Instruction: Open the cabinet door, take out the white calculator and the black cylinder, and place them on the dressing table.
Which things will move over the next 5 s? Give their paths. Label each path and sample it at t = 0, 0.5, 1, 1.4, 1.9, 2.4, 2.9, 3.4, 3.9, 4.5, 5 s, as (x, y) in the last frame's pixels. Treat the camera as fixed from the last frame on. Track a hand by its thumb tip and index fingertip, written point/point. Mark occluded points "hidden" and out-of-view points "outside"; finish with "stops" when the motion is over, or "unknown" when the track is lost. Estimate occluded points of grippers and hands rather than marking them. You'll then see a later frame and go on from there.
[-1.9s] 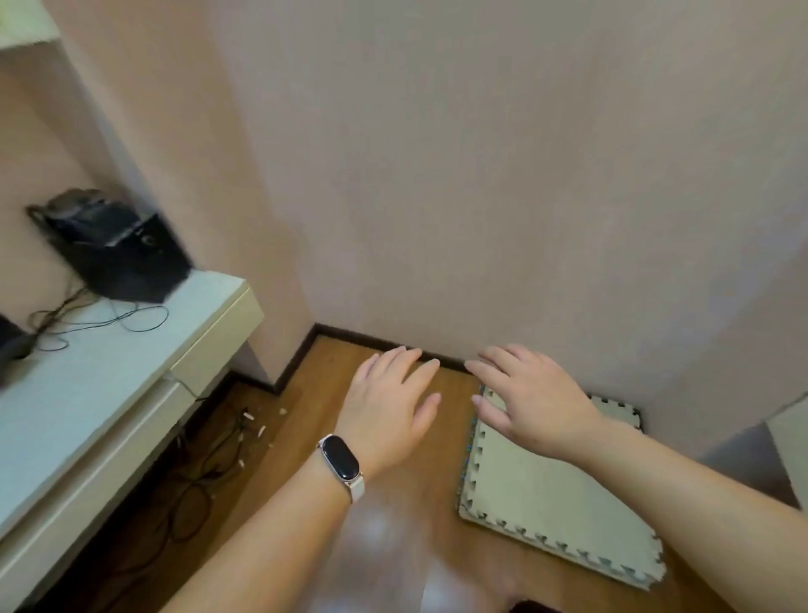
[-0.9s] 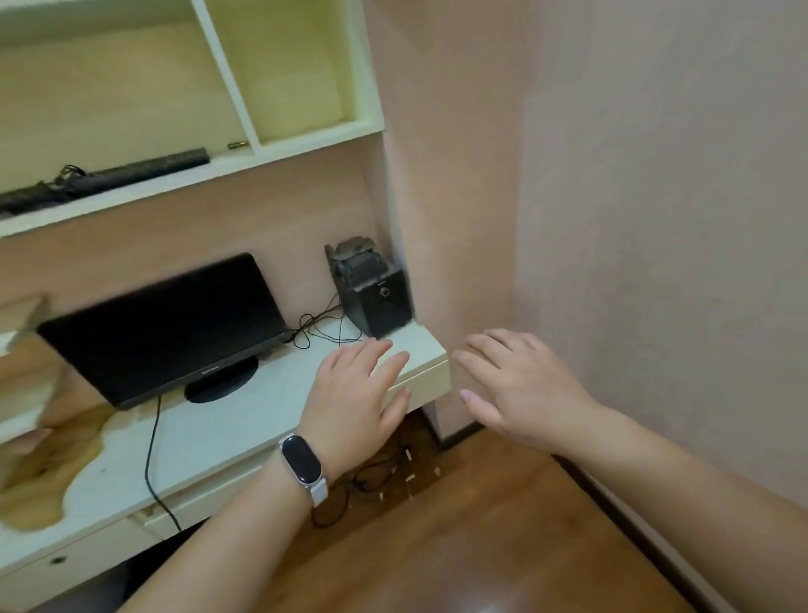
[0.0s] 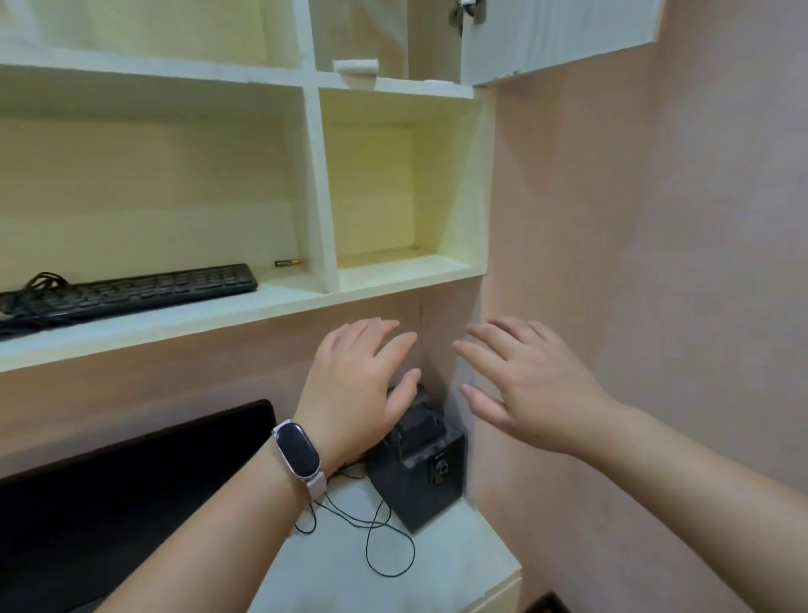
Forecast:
white remote with red-orange face (calculator-like): (356, 67) (356, 67) (356, 67) (356, 67) (356, 77) (340, 51) (350, 70) (388, 153) (517, 285) outside hidden
slim black cylindrical remote: hidden (396, 80) (396, 80) (396, 80) (406, 77) (429, 76) (432, 101) (462, 159) (626, 303) hidden hidden
left hand: (409, 371)/(403, 339) (406, 237)/(401, 216) (392, 86)/(381, 50) (389, 70)/(373, 46) (377, 69)/(368, 58) (371, 60)/(363, 27) (382, 95)/(378, 73) (397, 170)/(385, 146) (509, 306)/(500, 286) outside unknown
right hand: (468, 385)/(467, 349) (443, 238)/(444, 214) (417, 103)/(412, 78) (387, 80)/(378, 74) (394, 86)/(396, 78) (441, 78)/(447, 76) (451, 129)/(449, 126) (467, 191)/(468, 198) (613, 343)/(612, 349) unknown

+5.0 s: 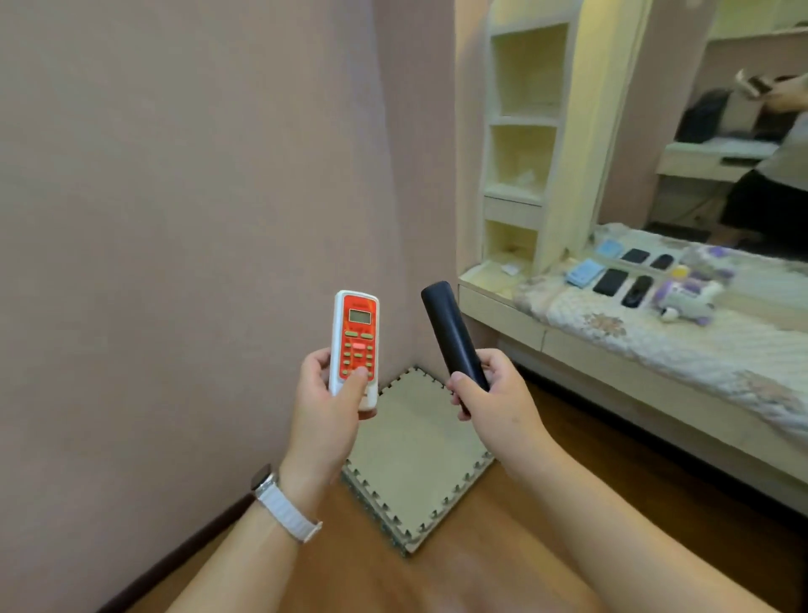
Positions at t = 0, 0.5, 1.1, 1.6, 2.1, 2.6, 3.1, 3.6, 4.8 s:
white remote with red-orange face (calculator-like): (355, 350) (509, 304) (569, 286) (664, 277) (762, 279) (757, 296) (754, 306) (765, 299) (789, 279)
slim black cylindrical remote: (456, 341) (597, 313) (628, 288) (725, 287) outside outside outside (794, 305) outside
left hand: (362, 365)/(349, 347) (508, 319)/(501, 306) (570, 299)/(565, 289) (658, 292)/(655, 281) (747, 295)/(746, 287) (747, 313)/(741, 309) (750, 321)/(741, 320) (756, 323)/(760, 314) (696, 297)/(678, 291)
right hand: (451, 374)/(456, 357) (585, 349)/(594, 334) (619, 319)/(630, 313) (706, 322)/(717, 314) outside outside (800, 335)/(804, 336) (783, 332)/(785, 330) (719, 298)/(708, 291)

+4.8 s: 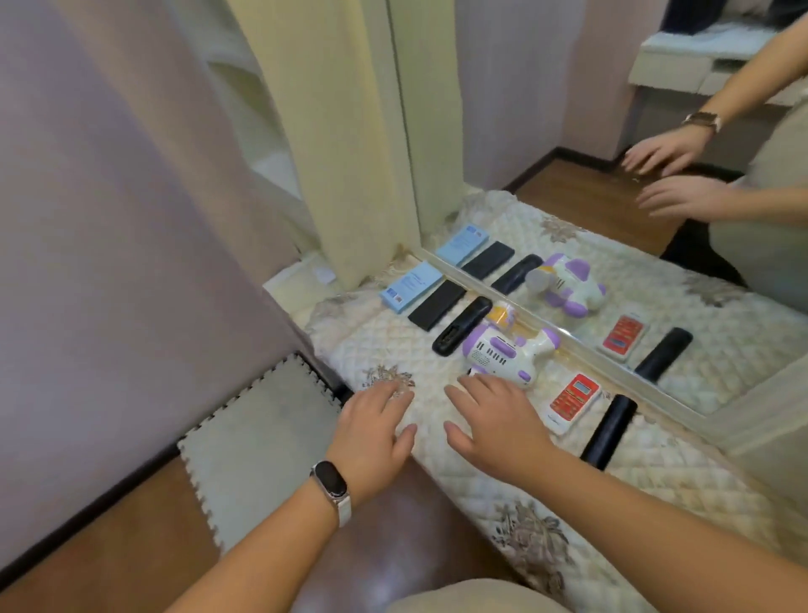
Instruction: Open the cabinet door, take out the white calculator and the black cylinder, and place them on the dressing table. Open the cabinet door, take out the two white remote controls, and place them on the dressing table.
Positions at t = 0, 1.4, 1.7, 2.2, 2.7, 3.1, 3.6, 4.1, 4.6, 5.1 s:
left hand: (411, 428)/(408, 400) outside outside outside unknown
right hand: (451, 429)/(456, 401) outside outside outside unknown

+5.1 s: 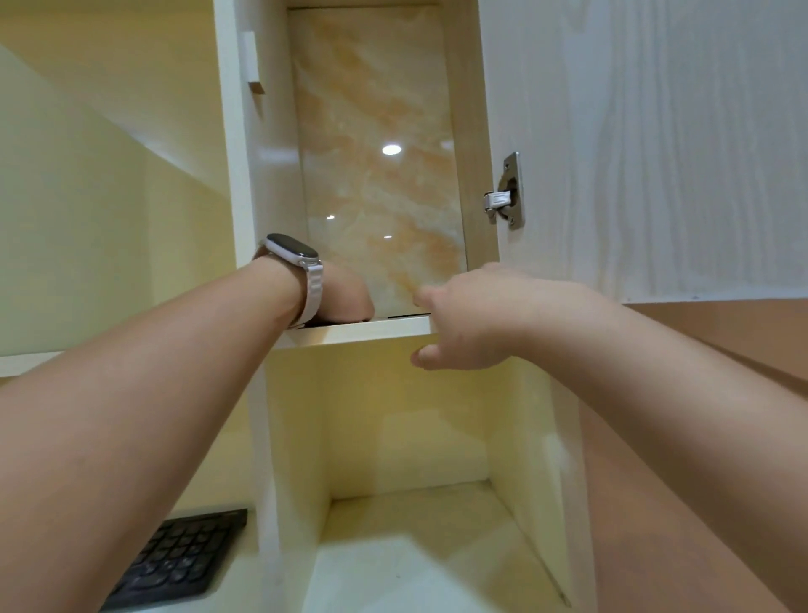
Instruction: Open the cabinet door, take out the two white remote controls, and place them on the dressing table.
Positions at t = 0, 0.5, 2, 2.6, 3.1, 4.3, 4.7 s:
flat white rectangular power bank: (438, 310) (426, 307) outside outside hidden hidden hidden
left hand: (357, 309)/(344, 325) (409, 297)/(356, 323) outside outside unknown
right hand: (408, 346)/(424, 304) (460, 324)/(436, 305) outside unknown

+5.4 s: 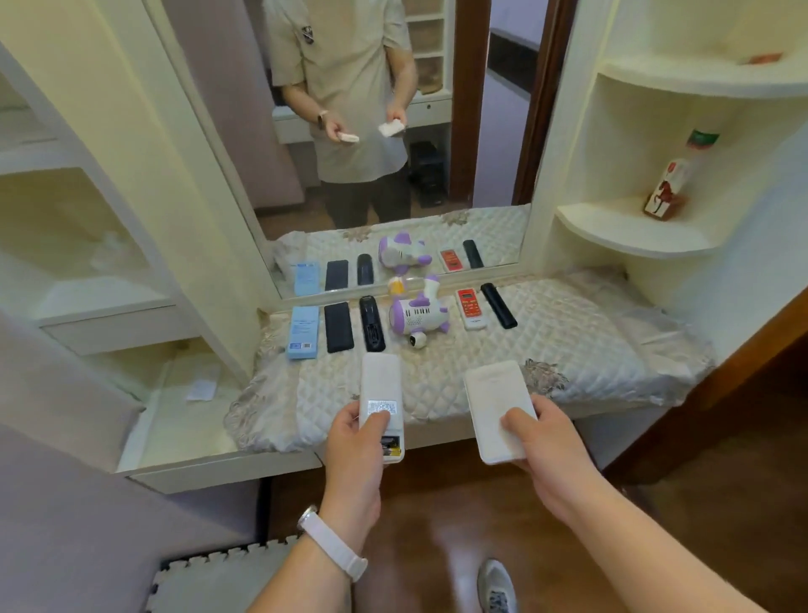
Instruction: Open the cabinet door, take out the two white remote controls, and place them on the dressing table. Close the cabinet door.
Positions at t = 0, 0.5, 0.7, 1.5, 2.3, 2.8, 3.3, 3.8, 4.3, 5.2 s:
white remote with open battery compartment: (381, 407) (401, 364) (400, 365) (408, 374) (409, 372) (408, 379) (408, 379) (408, 379) hidden hidden
flat white rectangular power bank: (501, 411) (505, 349) (487, 350) (452, 357) (451, 362) (456, 354) (456, 354) hidden hidden hidden
left hand: (384, 413)/(378, 400) (410, 362)/(405, 360) (408, 364)/(406, 361) (408, 370)/(408, 364) (417, 372)/(410, 366) (425, 411)/(408, 403) (429, 497)/(399, 502) outside unknown
right hand: (505, 418)/(501, 403) (507, 355)/(505, 348) (490, 358)/(490, 352) (458, 365)/(456, 357) (454, 366)/(466, 366) (447, 355)/(441, 353) (440, 454)/(421, 447) outside unknown

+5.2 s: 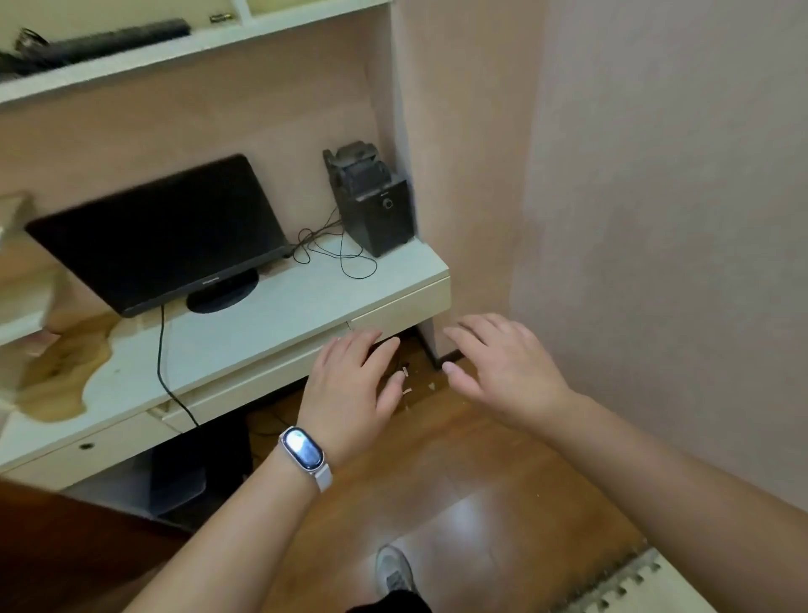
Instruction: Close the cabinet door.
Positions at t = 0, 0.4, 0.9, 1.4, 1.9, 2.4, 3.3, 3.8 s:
left hand: (394, 375)/(388, 346) (347, 282)/(345, 265) (299, 180)/(298, 164) (285, 57)/(280, 34) outside outside outside outside
right hand: (452, 365)/(458, 339) (391, 266)/(400, 251) (348, 165)/(363, 152) (341, 38)/(351, 24) outside outside outside outside

